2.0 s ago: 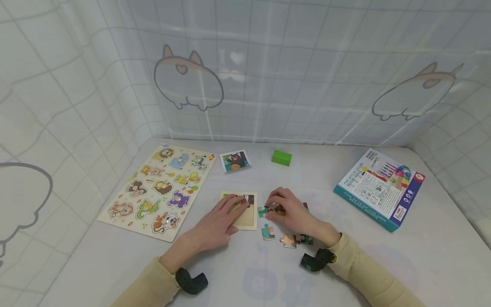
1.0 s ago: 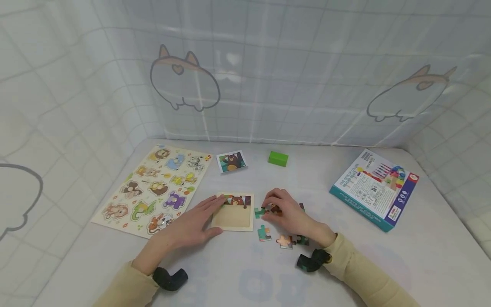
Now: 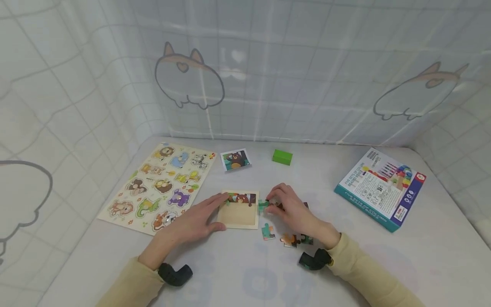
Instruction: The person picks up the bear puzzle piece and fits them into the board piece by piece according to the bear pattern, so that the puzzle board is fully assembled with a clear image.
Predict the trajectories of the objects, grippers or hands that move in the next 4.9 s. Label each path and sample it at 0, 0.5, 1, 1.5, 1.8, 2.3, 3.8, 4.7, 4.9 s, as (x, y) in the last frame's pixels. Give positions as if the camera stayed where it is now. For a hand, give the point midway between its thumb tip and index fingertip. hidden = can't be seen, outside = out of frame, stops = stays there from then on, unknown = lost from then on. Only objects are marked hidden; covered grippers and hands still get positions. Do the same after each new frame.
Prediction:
teal and brown jigsaw piece: (264, 206) (238, 206) (230, 206) stops
right hand: (260, 207) (234, 209) (224, 210) (223, 210) (223, 211) (225, 212) (225, 210) (250, 207) (263, 207)

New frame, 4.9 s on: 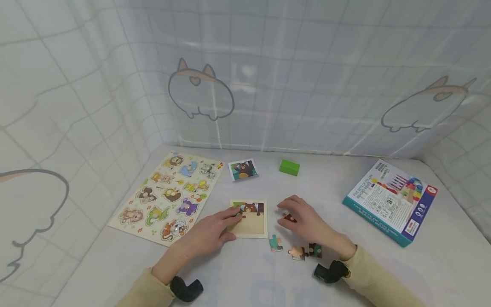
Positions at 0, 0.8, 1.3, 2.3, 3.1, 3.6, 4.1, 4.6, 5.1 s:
brown and orange jigsaw piece: (289, 218) (289, 220) (290, 221) (291, 217) (290, 216) (290, 216) (286, 213) (266, 213) (251, 212)
right hand: (271, 217) (285, 221) (287, 222) (288, 219) (288, 216) (287, 215) (283, 213) (264, 215) (249, 214)

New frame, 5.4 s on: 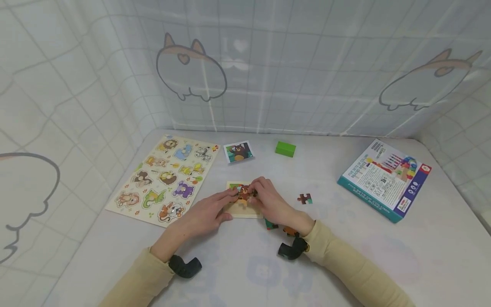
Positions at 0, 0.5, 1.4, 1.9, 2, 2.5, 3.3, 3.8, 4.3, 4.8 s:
right hand: (241, 198) (241, 199) (240, 199) (240, 201) (240, 201) (241, 200) (241, 200) (247, 196) (285, 197) (301, 200)

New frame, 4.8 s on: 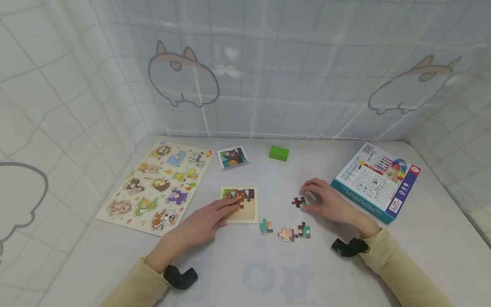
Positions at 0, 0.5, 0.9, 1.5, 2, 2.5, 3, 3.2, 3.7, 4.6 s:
dark brown jigsaw piece with teal corner: (299, 202) (299, 203) (299, 202) (299, 202) (299, 201) (292, 198) (266, 201) (256, 201) (250, 202) (250, 202)
right hand: (295, 204) (297, 206) (297, 205) (298, 205) (297, 204) (291, 201) (265, 204) (256, 204) (245, 204) (244, 206)

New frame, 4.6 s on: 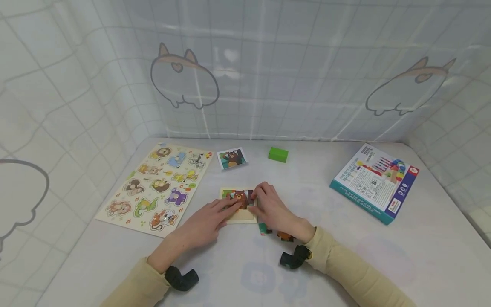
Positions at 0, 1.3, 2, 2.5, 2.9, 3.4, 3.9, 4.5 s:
left hand: (226, 214) (228, 218) (228, 219) (227, 219) (226, 219) (227, 218) (227, 218) (214, 212)
right hand: (243, 206) (244, 207) (256, 212) (257, 227) (259, 228) stops

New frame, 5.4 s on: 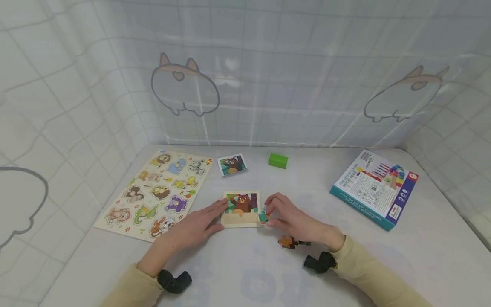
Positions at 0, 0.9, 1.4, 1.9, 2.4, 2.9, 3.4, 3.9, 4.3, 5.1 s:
teal and orange corner jigsaw piece: (264, 219) (232, 209) (231, 214) stops
right hand: (261, 223) (229, 216) (227, 220) (224, 221) (225, 222) (227, 219) (231, 216) (234, 212) (233, 213) (276, 225)

